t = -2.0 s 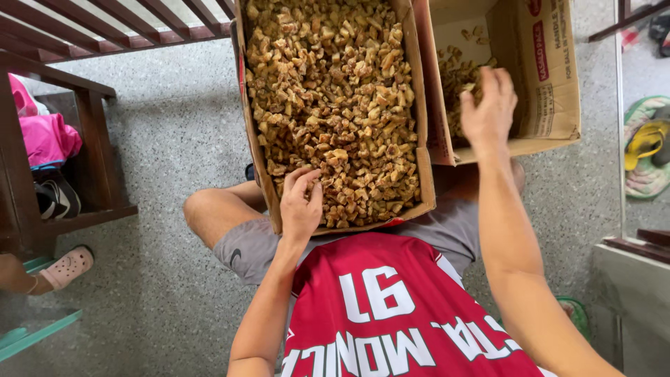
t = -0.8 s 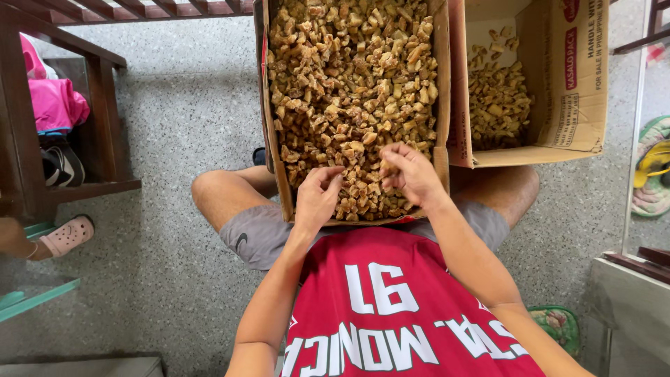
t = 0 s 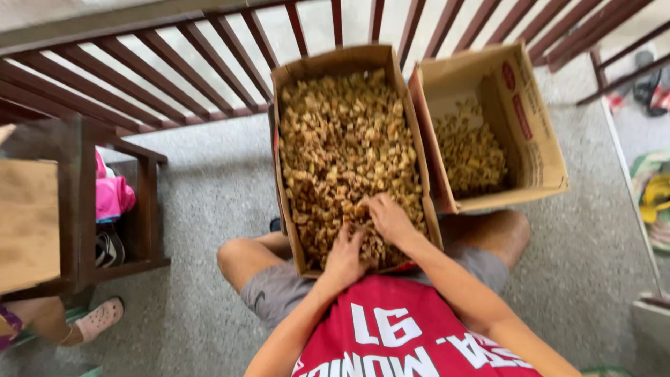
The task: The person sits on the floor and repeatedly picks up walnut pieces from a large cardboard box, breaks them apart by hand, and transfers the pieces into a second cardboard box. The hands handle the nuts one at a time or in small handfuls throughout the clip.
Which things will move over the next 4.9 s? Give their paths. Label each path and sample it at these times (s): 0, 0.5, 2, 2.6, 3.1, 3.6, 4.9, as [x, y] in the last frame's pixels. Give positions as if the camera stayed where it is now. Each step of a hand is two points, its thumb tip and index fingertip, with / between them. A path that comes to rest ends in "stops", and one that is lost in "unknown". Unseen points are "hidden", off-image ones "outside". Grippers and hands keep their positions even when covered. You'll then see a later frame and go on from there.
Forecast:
handful of walnut pieces: hidden hidden [367, 217] [366, 210] [362, 204] [450, 162] hidden
left hand: [372, 262]/[365, 231] [367, 254]/[372, 228] [342, 202]/[364, 196] [339, 197]/[350, 187] [350, 203]/[356, 190] [342, 215]/[339, 201] [339, 187]/[338, 178]
right hand: [371, 210]/[367, 201] [373, 221]/[371, 208] [389, 191]/[366, 194] [395, 194]/[376, 193] [375, 192]/[362, 194] [460, 147]/[447, 146] [351, 188]/[356, 170]

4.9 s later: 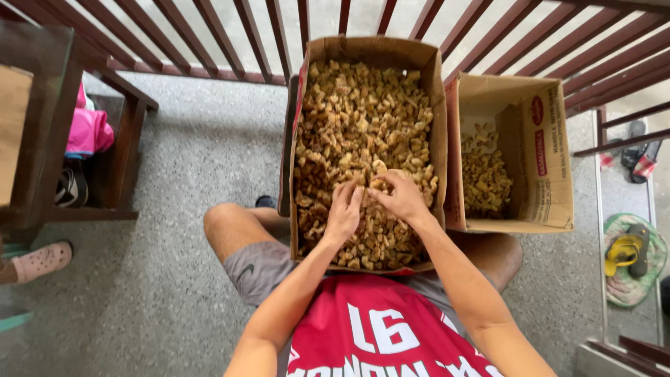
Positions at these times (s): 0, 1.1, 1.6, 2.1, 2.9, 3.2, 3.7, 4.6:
handful of walnut pieces: hidden [380, 209] [369, 212] [364, 210] [366, 211] [371, 212] [363, 212] [354, 205]
left hand: [358, 188]/[356, 177] [345, 197]/[366, 194] [342, 194]/[362, 190] [344, 199]/[351, 193] [363, 215]/[361, 194] [365, 216]/[366, 199] [358, 210]/[355, 203] [359, 208]/[360, 200]
right hand: [369, 191]/[377, 173] [419, 193]/[397, 183] [390, 205]/[387, 202] [382, 213]/[381, 196] [370, 219]/[370, 199] [377, 216]/[373, 203] [387, 209]/[379, 200] [376, 217]/[383, 179]

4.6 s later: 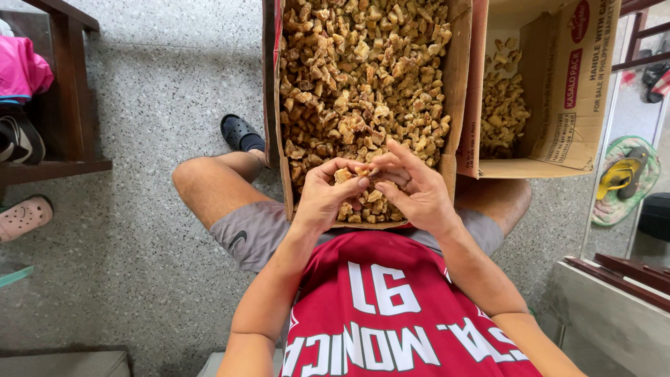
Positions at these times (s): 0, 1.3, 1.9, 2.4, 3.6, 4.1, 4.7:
handful of walnut pieces: [357, 175] [329, 131] [498, 119] hidden hidden hidden hidden
golden-brown walnut clump: hidden hidden hidden hidden [361, 170] [360, 165] [381, 169]
left hand: [363, 178]/[363, 167] [316, 120]/[332, 98] [380, 163]/[379, 144] [351, 140]/[345, 120] [356, 176]/[360, 164] [349, 167]/[355, 156] [351, 167]/[353, 156]
right hand: [383, 188]/[392, 143] outside [515, 103]/[508, 93] [375, 178]/[383, 147] [373, 165]/[374, 179] [375, 167]/[368, 160] [383, 168]/[375, 156]

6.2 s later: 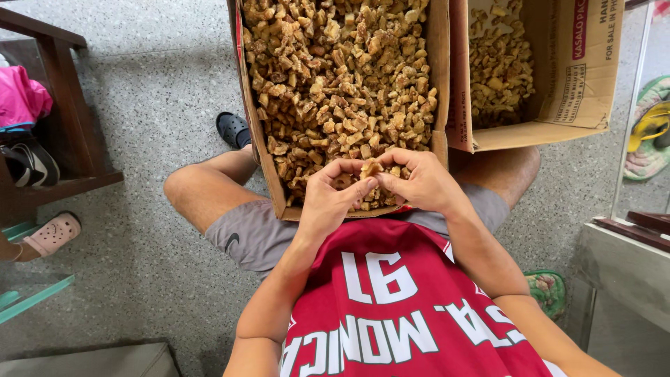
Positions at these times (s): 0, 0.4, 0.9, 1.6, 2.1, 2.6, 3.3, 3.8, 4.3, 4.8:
golden-brown walnut clump: [371, 170] [370, 172] [364, 173] [397, 166] [398, 180] hidden hidden hidden hidden hidden
left hand: [374, 180]/[370, 166] [368, 178]/[367, 171] [361, 181]/[361, 164] [321, 172]/[337, 144] [328, 173]/[347, 144] [334, 175]/[347, 147] [328, 165]/[340, 151] [332, 166]/[318, 136] [340, 155]/[345, 142] [313, 151]/[332, 142]
right hand: [380, 179]/[375, 170] [378, 176]/[374, 172] [371, 175]/[365, 172] [400, 162]/[383, 166] [407, 172]/[379, 169] [350, 183]/[344, 159] [463, 111]/[470, 94] [344, 166]/[347, 126] [353, 162]/[352, 149] [396, 156]/[376, 132]

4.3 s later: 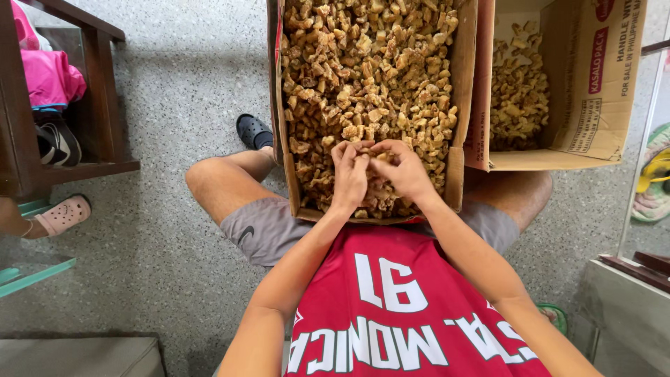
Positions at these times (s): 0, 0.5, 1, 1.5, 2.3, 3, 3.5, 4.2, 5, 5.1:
handful of walnut pieces: hidden [381, 165] [389, 157] [379, 168] [385, 162] [442, 149] hidden hidden hidden hidden
left hand: [362, 154]/[368, 143] [340, 146]/[358, 140] [377, 170]/[373, 160] [367, 169]/[370, 159] [350, 157]/[372, 142] [378, 157]/[389, 142] [360, 165]/[353, 142] [352, 123]/[350, 105] [348, 133]/[369, 132] [348, 145]/[368, 144]
right hand: [375, 163]/[374, 150] [420, 157]/[402, 134] [419, 153]/[410, 129] [400, 155]/[385, 162] [415, 148]/[396, 143] [461, 132]/[450, 124] [514, 66]/[536, 41] [392, 19]/outside [416, 121]/[388, 123] [428, 125]/[389, 128]

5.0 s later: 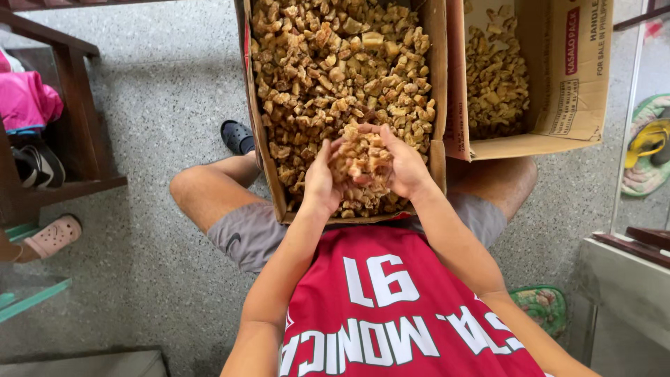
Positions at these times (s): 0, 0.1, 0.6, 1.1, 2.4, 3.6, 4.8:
large handful of walnut pieces: [361, 157] [362, 163] [365, 180] [365, 176] [337, 168] [369, 171] [360, 183]
left hand: [323, 142]/[345, 139] [324, 154]/[344, 151] [316, 162]/[346, 155] [325, 167]/[340, 157] [308, 157]/[330, 138] [353, 179]/[350, 161] [338, 179]/[337, 165]
right hand: [387, 126]/[360, 129] [399, 129]/[361, 135] [406, 144]/[375, 145] [401, 152]/[374, 144] [397, 143]/[373, 143] [386, 154]/[367, 149] [370, 174]/[353, 171]

